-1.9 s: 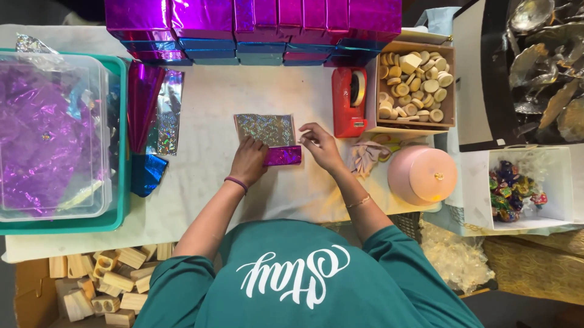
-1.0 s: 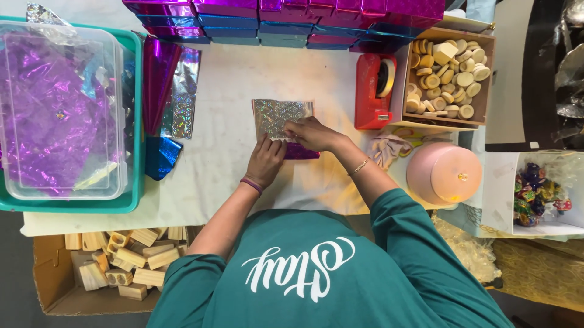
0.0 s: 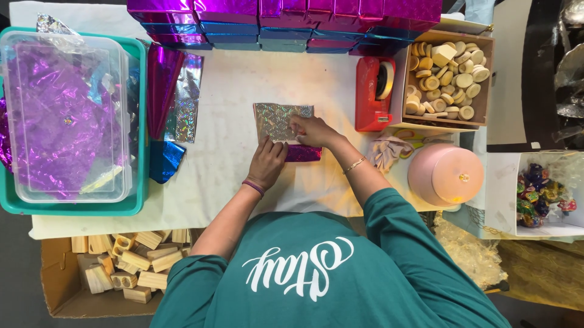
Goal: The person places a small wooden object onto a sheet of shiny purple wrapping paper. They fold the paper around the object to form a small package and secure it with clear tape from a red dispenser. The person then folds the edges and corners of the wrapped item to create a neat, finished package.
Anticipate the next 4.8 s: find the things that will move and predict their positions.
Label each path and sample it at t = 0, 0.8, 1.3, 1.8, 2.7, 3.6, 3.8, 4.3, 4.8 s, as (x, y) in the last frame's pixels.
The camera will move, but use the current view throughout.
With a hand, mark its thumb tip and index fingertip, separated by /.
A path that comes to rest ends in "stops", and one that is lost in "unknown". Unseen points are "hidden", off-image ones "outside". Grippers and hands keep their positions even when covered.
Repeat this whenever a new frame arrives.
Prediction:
right hand: (299, 138)/(294, 127) (298, 139)/(294, 131) (294, 143)/(291, 134) (297, 144)/(289, 135) (292, 132)/(290, 129) (299, 161)/(290, 131) (298, 158)/(289, 128) (295, 160)/(287, 130) (296, 160)/(287, 139)

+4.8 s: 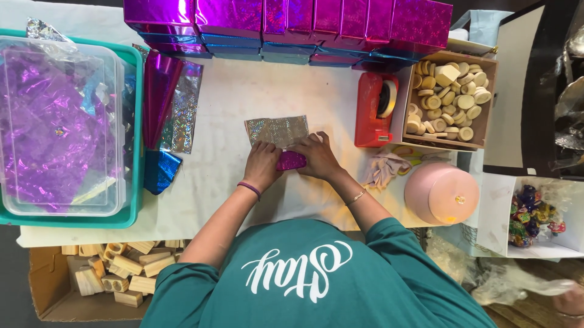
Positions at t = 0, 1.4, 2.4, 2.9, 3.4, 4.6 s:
shiny purple wrapping paper with silver backing: (279, 143) (295, 156) (284, 156) (283, 157) (283, 151) (276, 150)
left hand: (281, 169)/(280, 155) (281, 161)/(284, 156) (240, 155)/(245, 143) (252, 160)/(250, 149) (272, 158)/(276, 157) (245, 152)/(247, 135)
right hand: (297, 171)/(289, 149) (313, 172)/(318, 143) (302, 163)/(295, 156) (302, 164)/(295, 156) (295, 156)/(294, 148) (294, 153)/(292, 143)

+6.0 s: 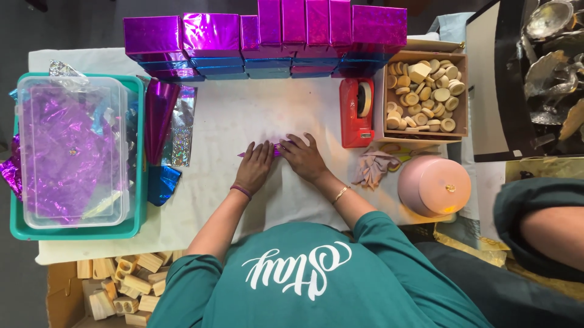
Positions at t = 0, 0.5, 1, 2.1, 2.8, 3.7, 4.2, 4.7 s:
shiny purple wrapping paper with silver backing: (272, 150) (266, 151) (263, 152) (264, 147) (272, 141) (272, 137) stops
left hand: (268, 161)/(270, 144) (254, 165)/(254, 156) (233, 156)/(236, 145) (248, 157)/(249, 142) (262, 154)/(265, 147) (260, 149)/(264, 137) stops
right hand: (288, 157)/(279, 148) (288, 155)/(280, 147) (288, 155)/(280, 147) (288, 152)/(279, 143) (315, 139)/(317, 133) (368, 123)/(372, 121) (372, 121)/(373, 119) (369, 131)/(385, 123)

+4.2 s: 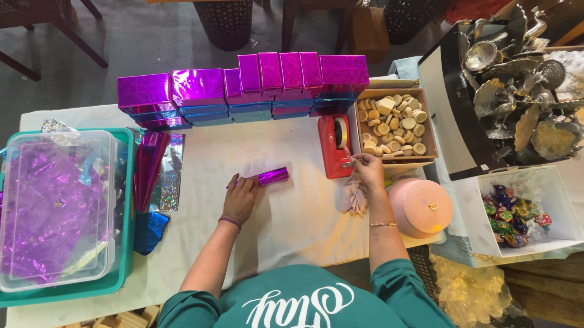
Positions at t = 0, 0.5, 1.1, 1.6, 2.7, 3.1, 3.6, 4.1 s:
piece of clear tape: (349, 161) (348, 166) (334, 179) (287, 177) hidden hidden hidden hidden
right hand: (351, 158)/(352, 157) (350, 167)/(363, 160) (336, 179)/(336, 174) (290, 177)/(290, 176) (267, 174)/(263, 164) (267, 171)/(262, 163) (270, 172)/(267, 160) (264, 169)/(278, 158)

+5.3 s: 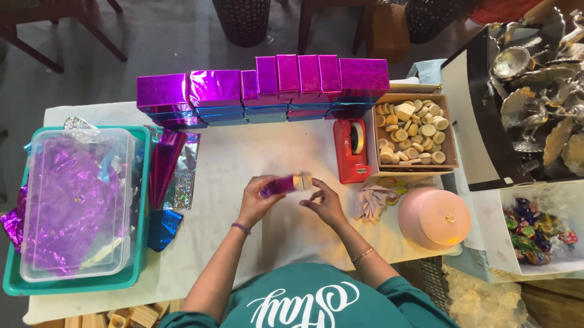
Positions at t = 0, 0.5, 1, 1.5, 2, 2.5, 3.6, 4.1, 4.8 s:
small wooden object: (297, 182) (285, 190) hidden hidden hidden hidden hidden hidden hidden
left hand: (284, 196)/(280, 179) (284, 200)/(282, 176) (278, 189)/(282, 180) (279, 189)/(283, 181) (267, 187)/(284, 184) (277, 190)/(284, 186) stops
right hand: (303, 201)/(310, 182) (293, 198)/(291, 178) (287, 195)/(290, 181) (288, 186)/(286, 183) (296, 183)/(292, 182) (296, 186)/(292, 183) (294, 188)/(289, 180) (293, 192)/(286, 178) (290, 186)/(288, 181)

